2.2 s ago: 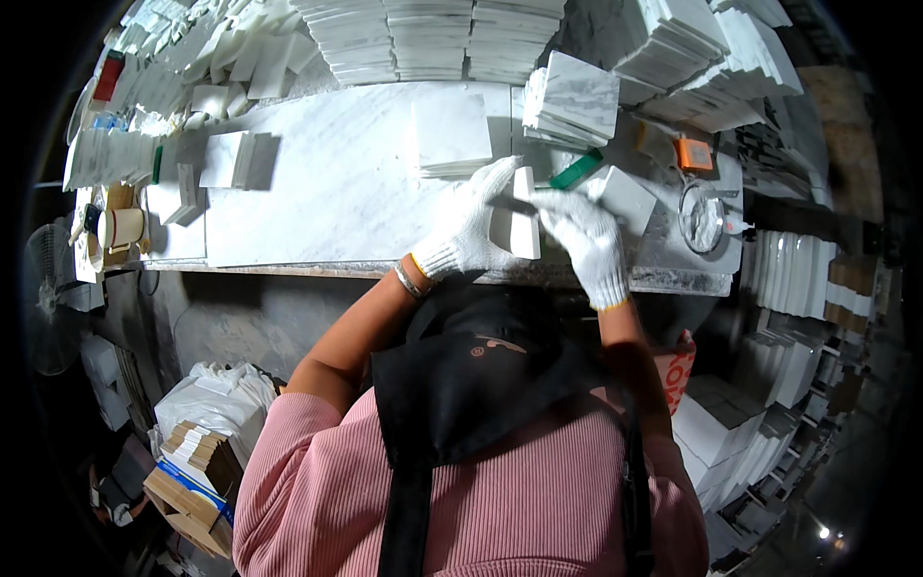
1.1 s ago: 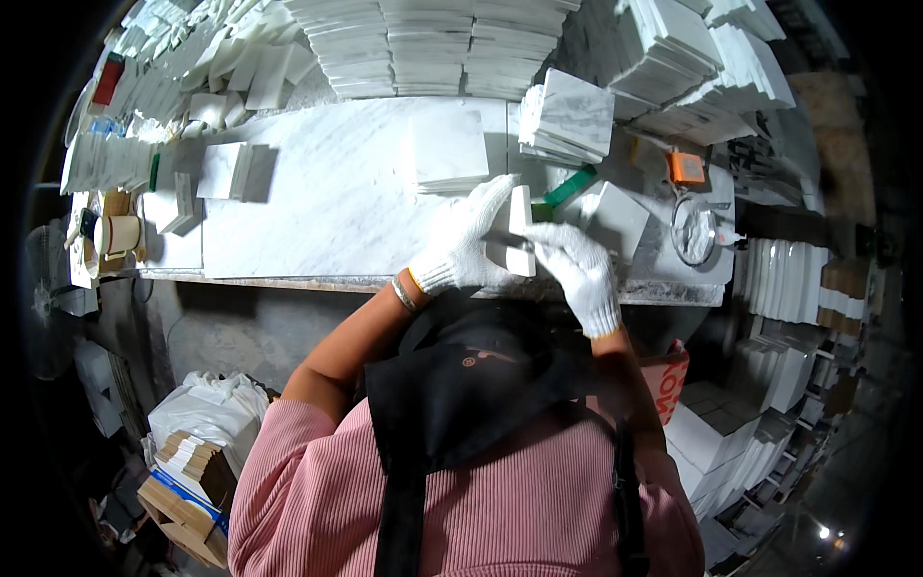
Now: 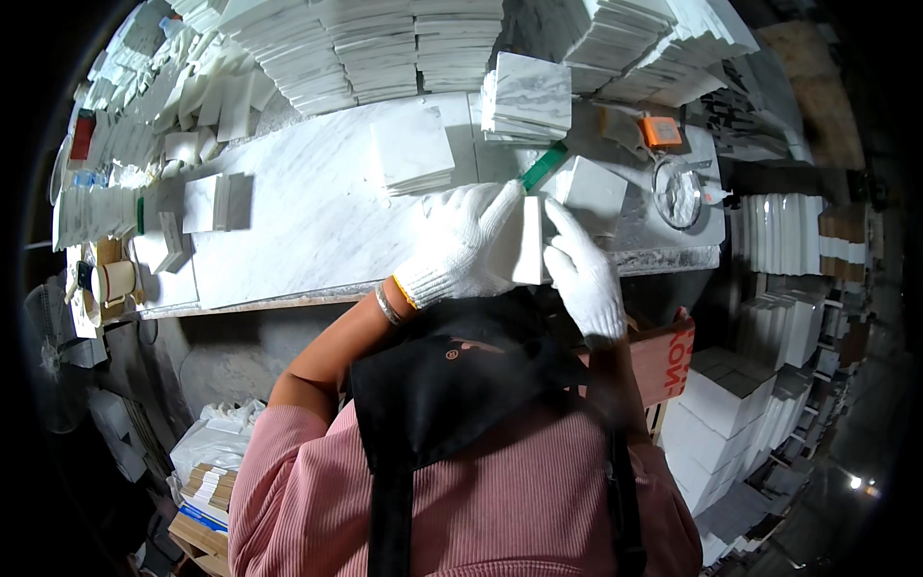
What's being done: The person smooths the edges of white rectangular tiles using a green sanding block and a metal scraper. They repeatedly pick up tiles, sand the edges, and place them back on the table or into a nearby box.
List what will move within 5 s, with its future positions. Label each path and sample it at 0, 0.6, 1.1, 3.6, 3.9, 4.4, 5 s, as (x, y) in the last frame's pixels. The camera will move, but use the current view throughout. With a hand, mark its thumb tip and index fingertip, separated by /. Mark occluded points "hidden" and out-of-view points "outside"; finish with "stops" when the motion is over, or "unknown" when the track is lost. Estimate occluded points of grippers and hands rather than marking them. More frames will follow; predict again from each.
white marble tile with grey veins: (526, 241) (528, 232) (543, 238) (499, 236) (487, 230) (465, 199) (444, 209)
left hand: (500, 271)/(513, 182) (517, 285)/(510, 170) (526, 279)/(528, 178) (456, 212)/(478, 213) (469, 220)/(479, 210) (435, 192)/(449, 178) (423, 226)/(438, 220)
right hand: (560, 249)/(559, 207) (686, 221)/(686, 208) (576, 239)/(574, 218) (543, 222)/(535, 197) (538, 185)/(519, 178) (493, 253)/(483, 236) (487, 225)/(489, 208)

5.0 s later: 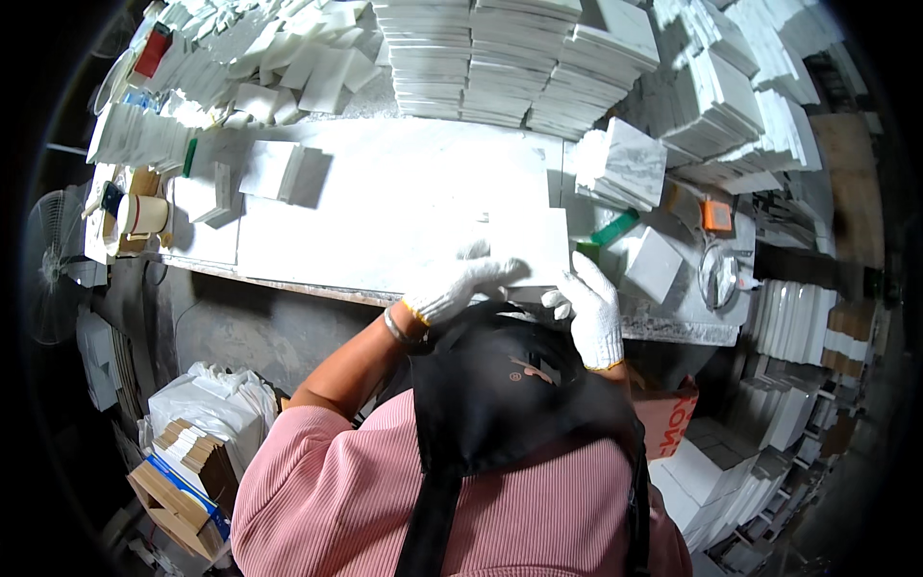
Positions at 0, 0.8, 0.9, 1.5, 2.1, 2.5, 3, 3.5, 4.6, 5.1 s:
white marble tile with grey veins: (529, 247) (543, 267) stops
plain white marble tile: (653, 264) (653, 264) (653, 264) (653, 264) (653, 264) (653, 264) (639, 259) (678, 272) (671, 286) (686, 287)
left hand: (513, 260)/(520, 256) (456, 267)/(457, 248) (464, 274)/(466, 253) (537, 288)/(555, 256) (630, 297)/(649, 253) (648, 358)/(653, 336) (606, 296)/(595, 277) (656, 283)/(651, 265) (667, 295)/(664, 268) (664, 295)/(662, 270)
right hand: (564, 272)/(563, 254) (593, 230)/(593, 213) (583, 250)/(583, 228) (650, 328)/(654, 312) (722, 312)/(727, 299) (697, 291)/(703, 272) (621, 287)/(641, 229) (657, 305)/(684, 236) (682, 288)/(675, 267) (675, 322)/(677, 284)

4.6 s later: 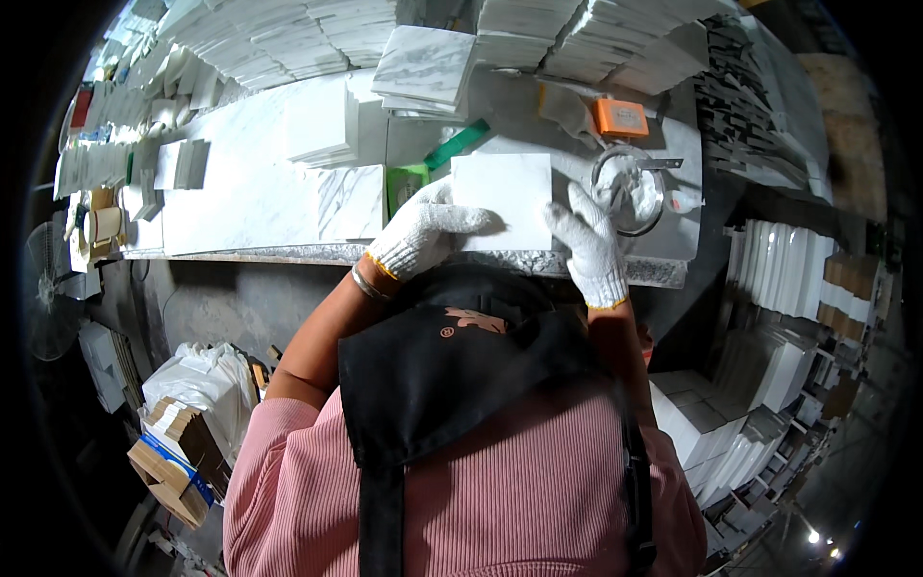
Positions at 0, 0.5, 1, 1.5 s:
plain white marble tile: (502, 202) (507, 198) (552, 221) (560, 222)
left hand: (488, 213)/(504, 181) (487, 213)/(503, 184) (514, 223)/(499, 141) (539, 218)/(541, 203)
right hand: (549, 207)/(561, 185) (529, 250)/(542, 203) (567, 239)/(574, 214) (636, 238)/(648, 227)

